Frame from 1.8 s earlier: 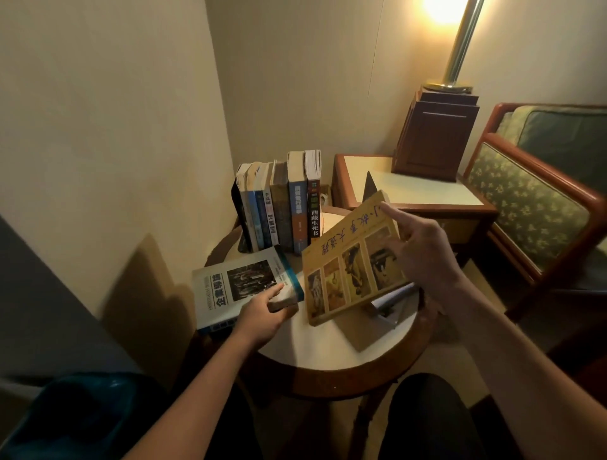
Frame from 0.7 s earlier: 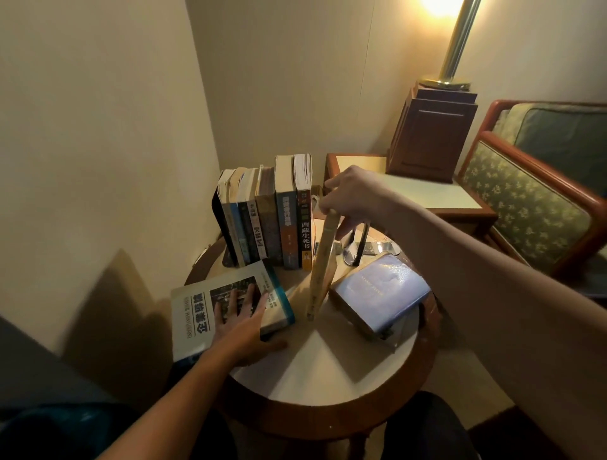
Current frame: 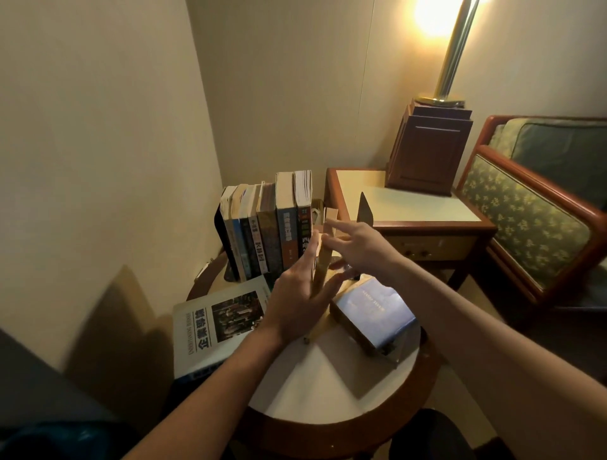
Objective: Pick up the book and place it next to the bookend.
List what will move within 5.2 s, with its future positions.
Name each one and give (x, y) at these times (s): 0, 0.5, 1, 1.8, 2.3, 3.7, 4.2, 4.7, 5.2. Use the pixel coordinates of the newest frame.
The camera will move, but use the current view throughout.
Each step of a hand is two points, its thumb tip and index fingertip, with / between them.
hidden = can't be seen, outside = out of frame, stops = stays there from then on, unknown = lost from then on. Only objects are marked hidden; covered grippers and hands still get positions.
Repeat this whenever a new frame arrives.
yellow illustrated book: (322, 261) (318, 275) (296, 243) (361, 249) (332, 225) (316, 229) stops
white book with blue trim: (226, 324) (226, 324) (226, 324) (226, 324) (226, 324) (226, 324) (226, 322) (222, 324) (237, 311)
left hand: (344, 273)/(319, 227) (317, 250)/(320, 215) (247, 228)/(250, 202) (284, 317)/(275, 290) (276, 320)/(263, 289) (276, 320)/(262, 289) (212, 325)/(190, 313) (190, 336)/(192, 318) (209, 319)/(209, 285)
right hand: (321, 234)/(321, 216) (337, 260)/(330, 234) (339, 280)/(341, 259) (390, 228)/(388, 201) (345, 205)/(336, 185) (315, 253)/(341, 203) (257, 321)/(269, 294) (251, 332)/(264, 303) (272, 324)/(277, 302)

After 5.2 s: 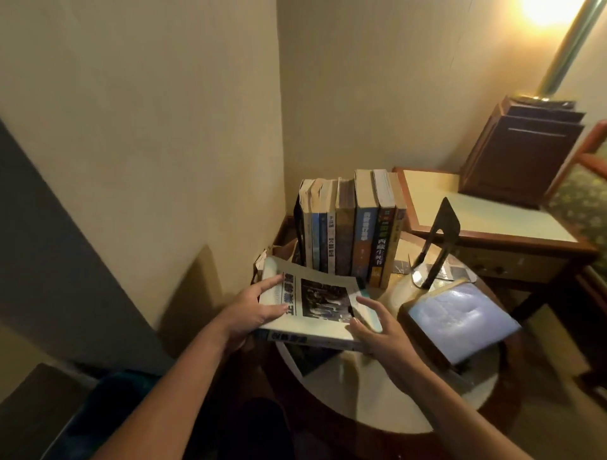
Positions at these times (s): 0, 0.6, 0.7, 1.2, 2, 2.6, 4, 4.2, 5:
white book with blue trim: (317, 304) (355, 324) (364, 328) (411, 340) (456, 332) (459, 272) (404, 230) (403, 230) (413, 234)
left hand: (288, 308)/(288, 275) (338, 299)/(334, 247) (346, 294)/(337, 247) (417, 305)/(391, 263) (462, 349)/(441, 308) (338, 328)/(322, 301) (335, 316)/(321, 291) (335, 316)/(321, 290) (385, 341)/(369, 307)
right hand: (346, 322)/(352, 300) (365, 336)/(361, 307) (374, 332)/(368, 300) (411, 306)/(406, 269) (469, 320)/(463, 282) (481, 256)/(475, 217) (397, 244)/(407, 194) (394, 244)/(406, 194) (470, 322)/(481, 301)

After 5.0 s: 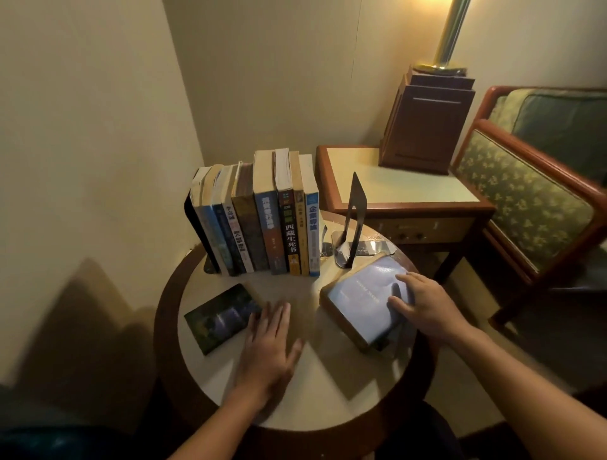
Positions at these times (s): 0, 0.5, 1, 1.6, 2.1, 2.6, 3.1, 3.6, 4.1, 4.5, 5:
thick lavender-blue book: (371, 301) (372, 298) (368, 301) (289, 315) (279, 348) (298, 345) (297, 343) (296, 349) (310, 347) (340, 329) (355, 250)
left hand: (303, 334)/(286, 300) (371, 323)/(328, 304) (346, 307)/(311, 283) (274, 306)/(276, 272) (288, 311)/(271, 263) (292, 296)/(284, 268) (287, 296)/(279, 267) (270, 314)/(282, 290) (295, 339)/(303, 333) (288, 338)/(280, 312) (275, 339)/(239, 308)
right hand: (386, 297)/(396, 273) (385, 300)/(398, 275) (380, 301)/(383, 284) (304, 322)/(313, 295) (292, 317)/(292, 285) (309, 281)/(316, 253) (310, 274)/(323, 246) (287, 302)/(295, 262) (298, 305)/(299, 277) (348, 286)/(339, 264) (368, 230)/(358, 207)

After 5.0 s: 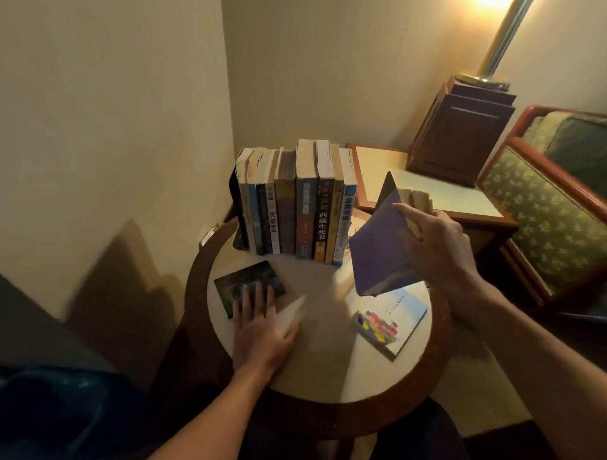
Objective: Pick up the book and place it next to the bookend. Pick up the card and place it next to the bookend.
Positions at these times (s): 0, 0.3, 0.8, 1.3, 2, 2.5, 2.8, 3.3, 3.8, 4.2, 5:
thick lavender-blue book: (389, 243) (375, 218) (364, 225) stops
thin light-blue booklet with colorful picture: (391, 321) (391, 321) (391, 321) (391, 321) (391, 321) (391, 321) (384, 319) (383, 321) (403, 261) (381, 231) (375, 236)
dark card with waterfall picture: (249, 288) (249, 288) (249, 288) (249, 288) (249, 288) (249, 288) (249, 288) (249, 288) (249, 288) (249, 288) (281, 275)
left hand: (299, 316)/(267, 283) (307, 313)/(275, 276) (310, 310)/(281, 273) (311, 309)/(282, 272) (303, 304)/(272, 271) (307, 316)/(284, 275) (306, 314)/(282, 276) (305, 315)/(283, 277) (305, 313)/(282, 277) (305, 310)/(283, 277) (304, 310)/(277, 272)
right hand: (405, 225)/(397, 203) (383, 199)/(377, 177) (349, 206)/(354, 192) (364, 233)/(361, 184) (363, 286)/(385, 236) (379, 332)/(410, 289) (377, 335)/(400, 290) (394, 319)/(396, 302) (404, 261)/(415, 230) (374, 233)/(383, 203) (367, 260)/(370, 246)

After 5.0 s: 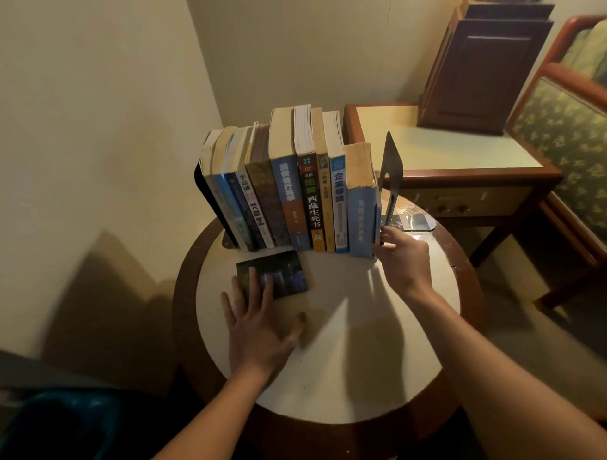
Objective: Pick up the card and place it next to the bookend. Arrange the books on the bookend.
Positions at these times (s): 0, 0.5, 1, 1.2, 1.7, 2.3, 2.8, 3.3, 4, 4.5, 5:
dark card with waterfall picture: (272, 277) (296, 284) (310, 273) (323, 272) (397, 258) (390, 206) (384, 218) (382, 219) (384, 263) (384, 263) hidden
left hand: (303, 314)/(268, 273) (302, 318)/(284, 276) (291, 323)/(291, 280) (290, 313)/(280, 275) (297, 312)/(280, 275) (297, 310)/(280, 275) (297, 310)/(278, 275) (296, 310)/(278, 275) (265, 298)/(227, 243) (225, 253)/(167, 204) (218, 189)/(187, 180)
right hand: (374, 245)/(376, 228) (321, 293)/(325, 294) (324, 279)/(325, 259) (339, 274)/(337, 257) (419, 257)/(413, 243) (401, 207)/(401, 180) (382, 228)/(383, 204) (379, 232)/(383, 217) (376, 249)/(388, 169) (292, 220)/(282, 139) (223, 159)/(221, 123)

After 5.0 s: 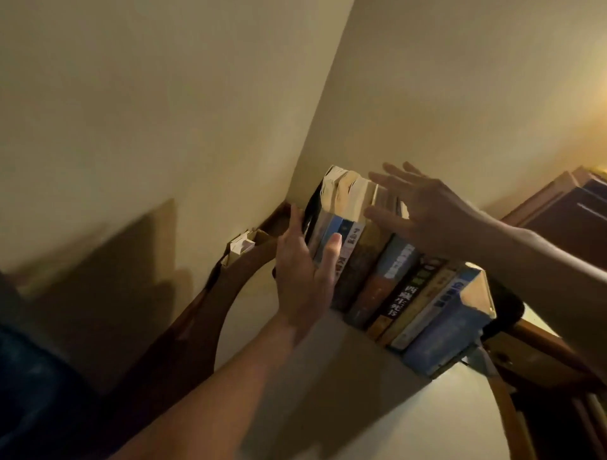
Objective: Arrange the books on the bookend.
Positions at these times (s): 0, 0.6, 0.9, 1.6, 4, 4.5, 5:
left hand: (336, 232)/(298, 202) (358, 228)/(315, 215) (356, 229)/(315, 217) (361, 234)/(305, 213) (389, 240)/(327, 214) (412, 198)/(388, 137) unknown
right hand: (366, 209)/(367, 170) (342, 185)/(336, 189) (340, 191)/(336, 198) (343, 189)/(347, 166) (376, 196)/(369, 180) (450, 223)/(448, 199) unknown

